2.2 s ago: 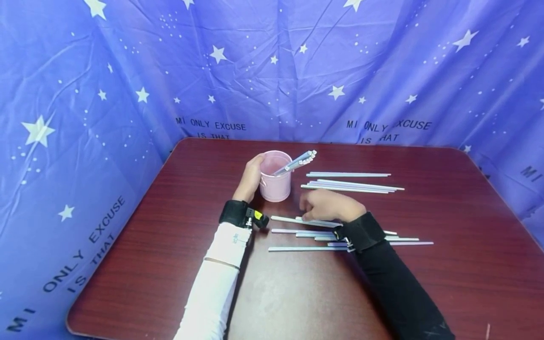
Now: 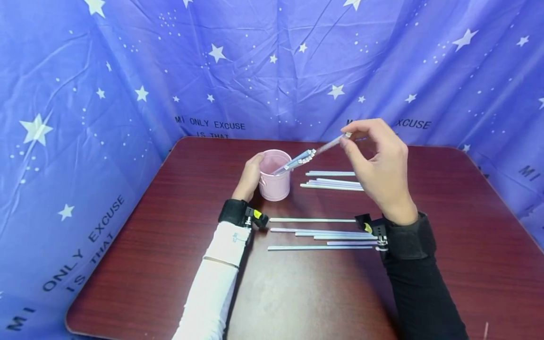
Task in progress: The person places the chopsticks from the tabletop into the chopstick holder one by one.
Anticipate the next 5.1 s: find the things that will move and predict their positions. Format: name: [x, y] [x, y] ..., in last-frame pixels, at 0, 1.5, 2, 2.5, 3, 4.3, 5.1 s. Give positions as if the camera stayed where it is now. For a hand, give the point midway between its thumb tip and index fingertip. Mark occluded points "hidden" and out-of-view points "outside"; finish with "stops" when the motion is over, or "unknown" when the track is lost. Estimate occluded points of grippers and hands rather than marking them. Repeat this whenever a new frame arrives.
pale green chopstick: [315, 220] [315, 220] [316, 221] [317, 222] [315, 216] [323, 153] [294, 161]
right hand: [347, 134] [314, 191] [297, 222] [301, 225] [299, 217] [339, 142] [320, 145]

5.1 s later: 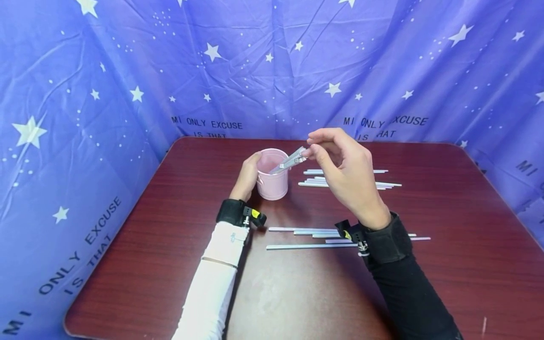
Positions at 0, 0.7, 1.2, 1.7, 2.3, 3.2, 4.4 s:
light blue chopstick: [314, 246] [314, 246] [314, 246] [317, 236] [320, 213] [318, 209] [343, 126]
lilac chopstick: [314, 230] [314, 230] [314, 230] [315, 224] [318, 206] stops
lilac chopstick: [377, 240] [377, 240] [377, 240] [381, 237] [384, 226] [378, 226] [378, 226]
light blue chopstick: [339, 232] [339, 232] [339, 232] [344, 228] [343, 210] stops
pale green chopstick: [364, 236] [364, 236] [364, 236] [364, 232] [361, 212] stops
right hand: [316, 143] [310, 183] [308, 231] [325, 234] [322, 212] [314, 210] [341, 126]

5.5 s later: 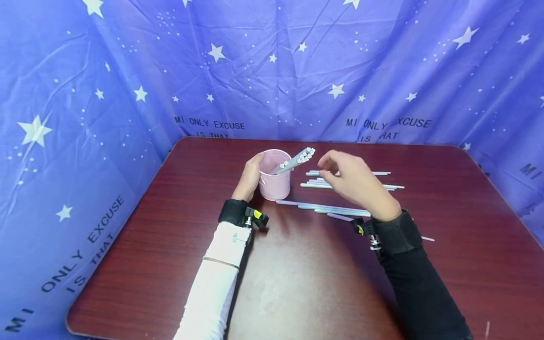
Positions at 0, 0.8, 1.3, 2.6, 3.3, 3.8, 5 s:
lilac chopstick: [321, 207] [320, 208] [322, 204] [335, 139] hidden hidden hidden
lilac chopstick: [379, 227] [379, 227] [379, 227] [379, 227] [379, 227] [379, 227] [369, 209]
right hand: [324, 170] [318, 211] [319, 207] [334, 139] [327, 153] [332, 212] [332, 198]

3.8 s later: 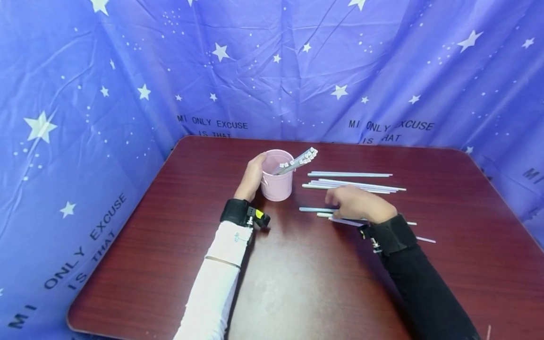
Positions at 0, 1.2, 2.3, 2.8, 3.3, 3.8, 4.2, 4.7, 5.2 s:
lilac chopstick: [380, 230] [372, 210] [337, 137] [312, 156] hidden hidden hidden hidden hidden
light blue chopstick: [343, 211] [343, 211] [343, 211] [343, 211] [343, 211] [343, 211] [346, 211] [345, 212] [346, 200]
right hand: [334, 213] [334, 199] [363, 134] [339, 142] [336, 149] [323, 195] [328, 210] [328, 212] [329, 198]

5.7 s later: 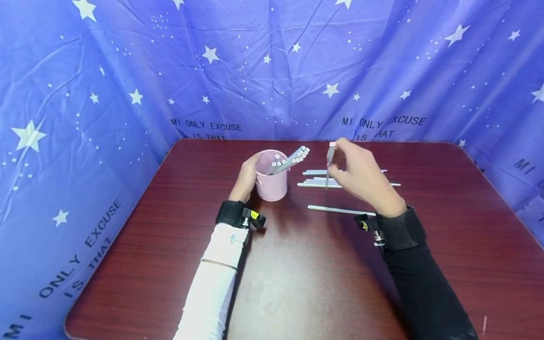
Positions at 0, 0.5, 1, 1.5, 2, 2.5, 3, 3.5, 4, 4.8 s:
light blue chopstick: [329, 164] [330, 136] [301, 154] hidden hidden hidden hidden hidden hidden hidden
pale green chopstick: [355, 212] [355, 212] [355, 212] [355, 212] [355, 212] [356, 212] [347, 207] [336, 196] [321, 148] [262, 157]
right hand: [336, 163] [343, 133] [329, 139] [326, 150] [319, 200] [327, 210] [321, 203] [318, 174] [348, 133] [332, 140]

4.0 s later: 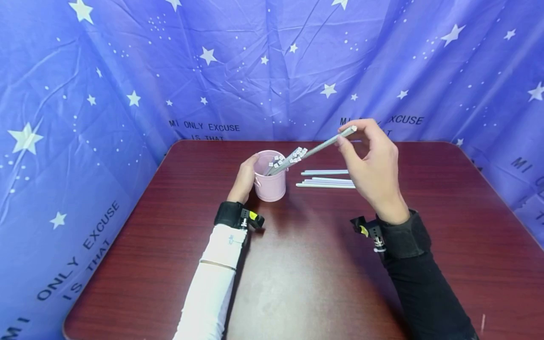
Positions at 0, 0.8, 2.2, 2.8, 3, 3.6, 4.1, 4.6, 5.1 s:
pale green chopstick: [319, 148] [261, 158] hidden hidden hidden hidden hidden hidden hidden
pale green chopstick: [339, 186] [339, 186] [341, 203] [334, 178] [331, 161] [313, 143] hidden hidden hidden
right hand: [345, 133] [329, 140] [326, 200] [331, 163] [339, 149] [334, 134] [328, 141] [332, 167] [333, 183]

